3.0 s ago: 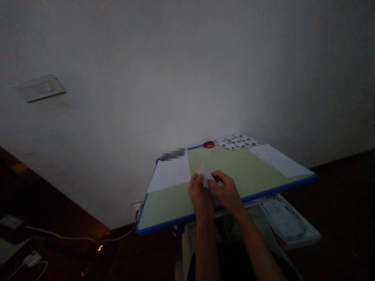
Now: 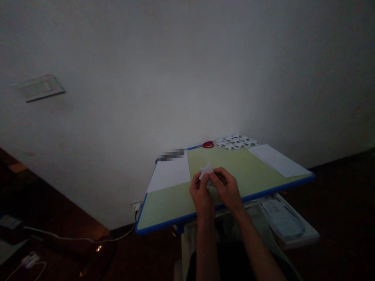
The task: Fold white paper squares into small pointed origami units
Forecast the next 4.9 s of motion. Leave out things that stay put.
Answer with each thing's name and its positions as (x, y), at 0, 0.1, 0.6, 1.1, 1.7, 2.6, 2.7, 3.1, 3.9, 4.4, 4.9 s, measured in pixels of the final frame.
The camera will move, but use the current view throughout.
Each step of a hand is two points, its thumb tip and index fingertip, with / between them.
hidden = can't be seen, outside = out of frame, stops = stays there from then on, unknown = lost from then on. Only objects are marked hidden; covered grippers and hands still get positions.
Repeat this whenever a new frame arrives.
left hand: (206, 174)/(206, 173) (207, 175)/(206, 173) (206, 175)/(205, 176) (206, 178)/(204, 181) (204, 176)/(202, 178) (203, 176)/(201, 178) (203, 176)/(201, 178) (210, 174)/(206, 172) (212, 174)/(209, 172) (208, 174)/(205, 171) (201, 173)/(197, 170)
right hand: (210, 174)/(210, 176) (210, 175)/(210, 177) (210, 176)/(211, 178) (210, 178)/(211, 180) (209, 177)/(210, 179) (208, 177)/(211, 181) (208, 176)/(211, 181) (214, 172)/(216, 173) (217, 168)/(216, 163) (212, 172)/(210, 166) (215, 170)/(218, 161)

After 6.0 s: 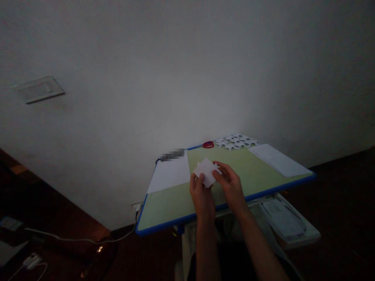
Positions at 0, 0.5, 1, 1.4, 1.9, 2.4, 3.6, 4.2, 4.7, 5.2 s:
white folded paper origami unit: (207, 171) (207, 169) (208, 169) (209, 170) (210, 169) (214, 167) stops
left hand: (204, 174)/(201, 171) (206, 174)/(203, 172) (209, 175)/(209, 169) (205, 173)/(210, 174) (212, 174)/(213, 171) (215, 174)/(211, 170) (208, 173)/(208, 173) (209, 173)/(209, 173) (212, 173)/(212, 172) (213, 175)/(214, 175)
right hand: (214, 171)/(215, 164) (213, 172)/(211, 168) (213, 171)/(216, 163) (213, 171)/(214, 170) (214, 172)/(215, 173) (217, 170)/(217, 172) (213, 172)/(213, 172) stops

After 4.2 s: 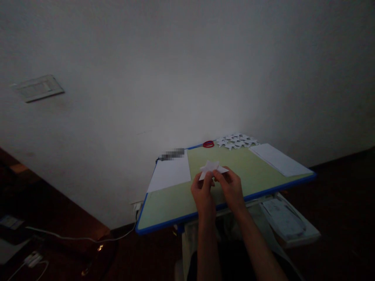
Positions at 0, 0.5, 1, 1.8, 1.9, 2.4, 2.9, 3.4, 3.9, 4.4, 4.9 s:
white folded paper origami unit: (213, 169) (212, 167) (214, 168) (219, 169) (220, 170) (221, 171) (222, 171) (219, 171) (212, 172) stops
left hand: (210, 173)/(209, 173) (212, 173)/(212, 172) (213, 175)/(215, 175) (220, 175)/(219, 176) (221, 175)/(220, 177) (222, 177)/(222, 177) (223, 177)/(223, 177) (215, 174)/(213, 173) (205, 174)/(205, 174) stops
right hand: (214, 172)/(214, 173) (214, 170)/(215, 171) (212, 173)/(213, 171) (216, 172)/(217, 170) (217, 172)/(218, 171) (218, 171)/(220, 171) (218, 171)/(220, 171) (217, 171)/(217, 170) (209, 177)/(211, 175) (207, 180)/(207, 177) (206, 180)/(207, 177)

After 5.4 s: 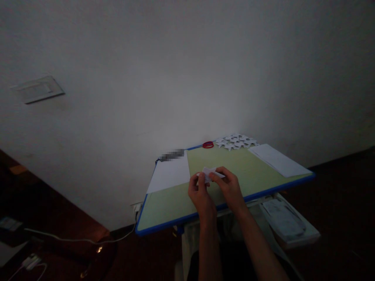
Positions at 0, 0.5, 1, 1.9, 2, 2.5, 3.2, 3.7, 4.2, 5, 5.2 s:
left hand: (202, 174)/(202, 176) (217, 175)/(215, 175) (218, 176)/(217, 176) (220, 178)/(219, 178) (220, 178)/(219, 178) (209, 174)/(208, 174) (207, 174)/(209, 177) (202, 174)/(203, 178) (200, 173)/(203, 177) (205, 173)/(203, 173) (205, 173)/(204, 174)
right hand: (210, 174)/(212, 176) (216, 170)/(217, 172) (216, 171)/(219, 172) (222, 171)/(225, 173) (221, 170)/(225, 172) (222, 168)/(224, 173) (219, 169)/(221, 173) (213, 171)/(215, 172) (208, 177)/(211, 173) (210, 173)/(212, 172) (211, 172)/(212, 172)

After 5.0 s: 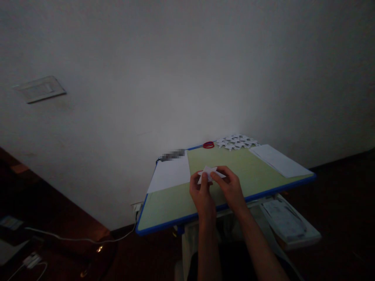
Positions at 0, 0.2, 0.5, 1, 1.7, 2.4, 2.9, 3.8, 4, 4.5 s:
left hand: (205, 174)/(204, 173) (205, 173)/(204, 174) (205, 173)/(204, 174) (205, 173)/(204, 174) (204, 173)/(206, 176) (204, 172)/(206, 176) (203, 173)/(205, 177) (207, 172)/(206, 174) (205, 173)/(205, 174) (197, 173)/(200, 174)

